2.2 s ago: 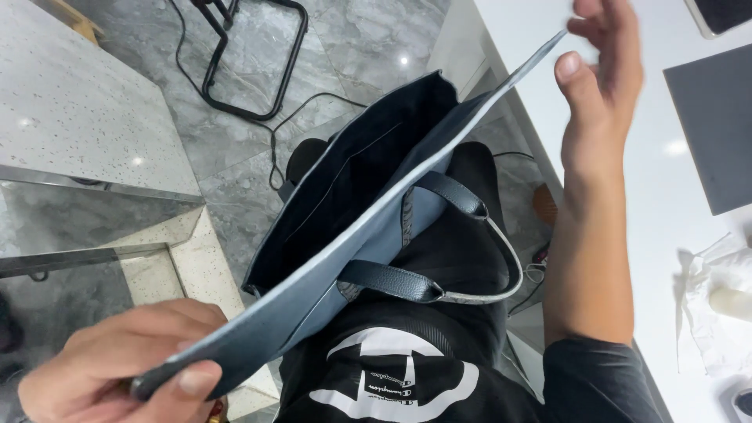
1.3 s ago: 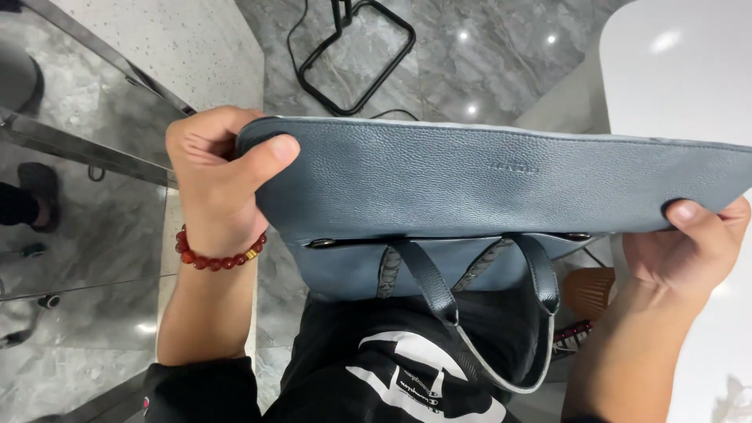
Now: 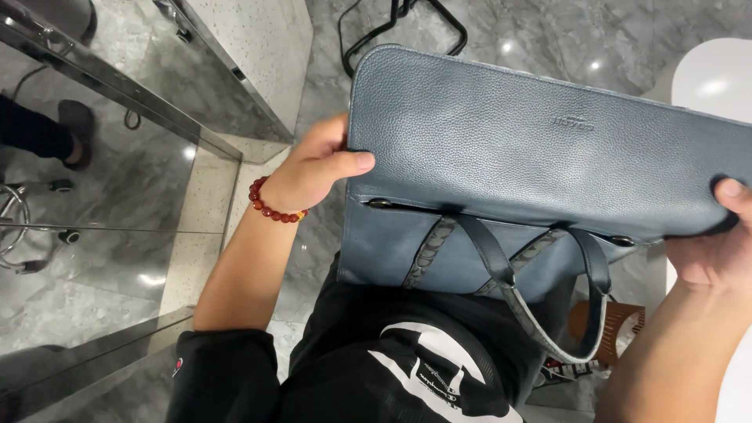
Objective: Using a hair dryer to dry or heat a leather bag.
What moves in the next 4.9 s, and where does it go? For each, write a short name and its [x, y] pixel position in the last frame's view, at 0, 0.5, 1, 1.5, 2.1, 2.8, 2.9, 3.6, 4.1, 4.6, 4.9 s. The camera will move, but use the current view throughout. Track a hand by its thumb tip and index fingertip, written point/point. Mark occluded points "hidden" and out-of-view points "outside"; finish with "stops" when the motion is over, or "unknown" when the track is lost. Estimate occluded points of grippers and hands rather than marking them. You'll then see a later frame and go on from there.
blue-gray leather bag: [505, 182] [512, 185] [502, 201] [490, 203] [493, 206] [529, 198] [533, 195] [529, 202] [519, 212] [501, 213] [500, 207]
left hand: [368, 160]/[394, 127] [388, 195]/[397, 152] [446, 300]/[458, 286] [434, 319]/[447, 318] [442, 320]/[454, 316] [440, 303]/[445, 285] [442, 296]/[448, 280] [454, 234]/[450, 218] [370, 218]/[367, 189] [328, 142]/[371, 143] [313, 150]/[359, 145]
right hand: [714, 183]/[708, 141] [715, 197]/[713, 154] [706, 219]/[701, 189] [699, 208]/[694, 181] [707, 223]/[697, 190] [720, 225]/[709, 204] [721, 227]/[712, 202] [714, 222]/[709, 196] [733, 238]/[733, 193] [701, 233]/[703, 188] [702, 220]/[690, 185]

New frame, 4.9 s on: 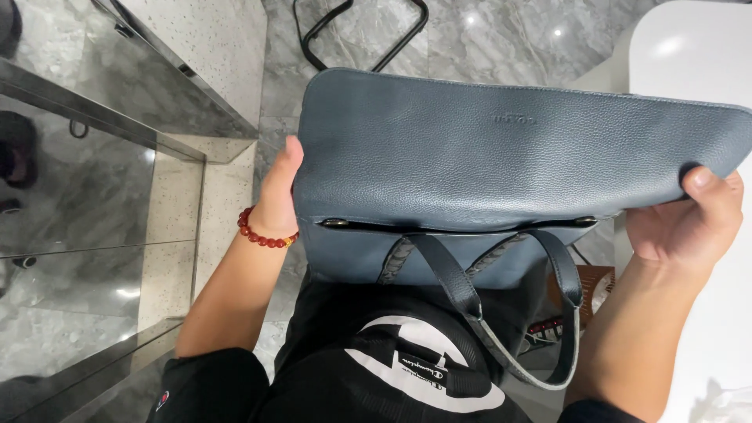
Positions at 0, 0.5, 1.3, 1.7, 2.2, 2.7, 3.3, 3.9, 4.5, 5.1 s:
blue-gray leather bag: [488, 182] [484, 191] [493, 215] [499, 198] [498, 195] [532, 210] [714, 345] outside outside [661, 417]
left hand: [291, 139]/[340, 131] [305, 202]/[337, 168] [364, 220]/[370, 195] [404, 244]/[410, 212] [402, 248]/[407, 209] [396, 205]/[404, 188] [597, 282]/[603, 268] outside/[738, 413] [706, 419]/[750, 418] [692, 369]/[669, 362]
right hand: [694, 177]/[680, 142] [690, 212]/[688, 166] [700, 248]/[709, 233] [483, 315]/[549, 292] [413, 308]/[463, 226] [510, 283]/[590, 231] [614, 386]/[719, 393] [580, 412]/outside outside outside

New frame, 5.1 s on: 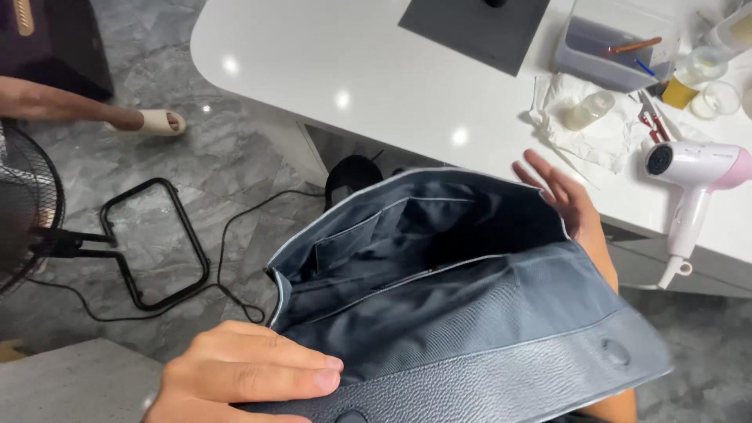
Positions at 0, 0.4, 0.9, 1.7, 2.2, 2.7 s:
blue-gray leather bag: [441, 288] [470, 291] [460, 292] [461, 287] [471, 265] [483, 277]
left hand: outside/[286, 413] outside/[299, 411] [267, 416]/[293, 408] [409, 202]/[409, 203] [438, 214]/[446, 214] [477, 239]/[508, 231]
right hand: [530, 235]/[564, 174] [584, 296]/[594, 293] [599, 318]/[604, 320] [592, 296]/[596, 299] [596, 276]/[590, 279] [597, 285]/[593, 284]

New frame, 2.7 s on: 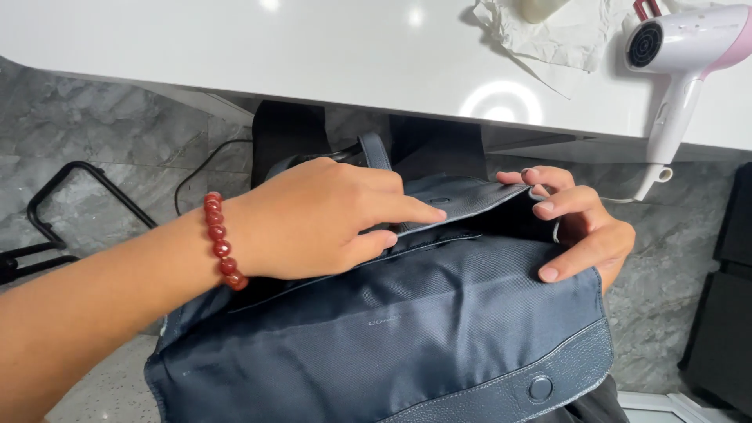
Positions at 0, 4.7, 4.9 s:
blue-gray leather bag: [399, 300] [360, 261] [352, 273]
left hand: [385, 250]/[428, 223] [116, 360]/[123, 298] [188, 382]/[168, 328]
right hand: [544, 288]/[542, 278] [604, 198]/[613, 186] [558, 216]/[549, 215]

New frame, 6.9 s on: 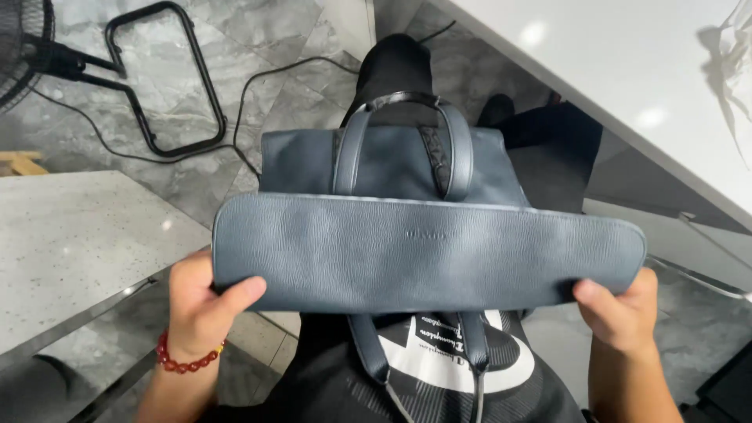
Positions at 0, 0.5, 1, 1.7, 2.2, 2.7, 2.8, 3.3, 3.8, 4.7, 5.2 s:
blue-gray leather bag: [411, 223] [410, 212] [410, 192] [254, 137] [304, 124] [338, 108] [339, 107] [381, 104] [390, 101] [393, 109] [405, 121]
left hand: [259, 292]/[261, 280] [277, 258]/[250, 272] [284, 151]/[284, 141] [113, 214]/[88, 149] [135, 214]/[115, 148] [149, 162]/[142, 96] [150, 162]/[145, 94] [202, 189]/[237, 114] [219, 208]/[255, 124] [232, 221]/[265, 146] [255, 196]/[296, 140]
right hand: [585, 292]/[575, 267] [570, 253]/[565, 251] [540, 254]/[560, 211] [457, 201]/[501, 106] [553, 160]/[629, 66] [573, 177]/[647, 96] [581, 177]/[656, 96] [602, 165]/[661, 85] [614, 155]/[665, 82] [611, 156]/[647, 95] [602, 151]/[645, 86]

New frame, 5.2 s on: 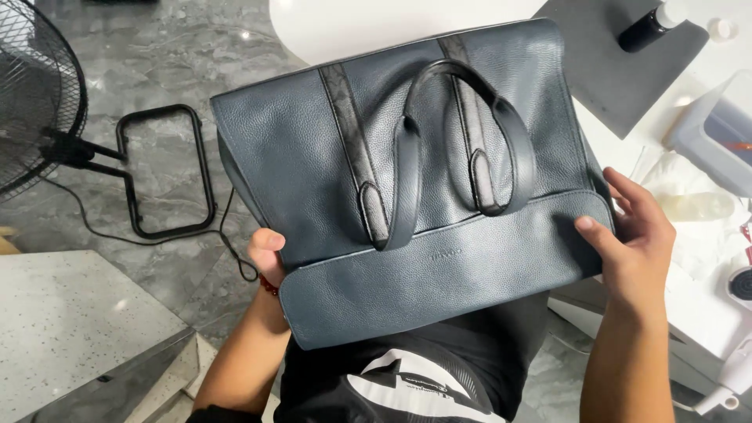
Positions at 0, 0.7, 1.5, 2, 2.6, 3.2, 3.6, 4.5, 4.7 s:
blue-gray leather bag: [417, 182] [414, 180] [419, 182] [428, 183] [404, 189] [434, 186] [408, 238] [410, 290] [427, 299]
left hand: [279, 237]/[320, 191] [298, 249]/[344, 202] [303, 263]/[344, 214] [312, 241]/[360, 208] [301, 239]/[340, 204] [274, 268]/[306, 218] [281, 305]/[318, 296] [256, 304]/[288, 327] [236, 230]/[237, 228]
right hand: [581, 219]/[612, 171] [465, 205]/[458, 172] [494, 239]/[487, 254] [546, 357]/[571, 328] [524, 292]/[524, 274] [556, 242]/[562, 228] [525, 187]/[521, 205] [523, 370]/[511, 352] [528, 403]/[521, 388]

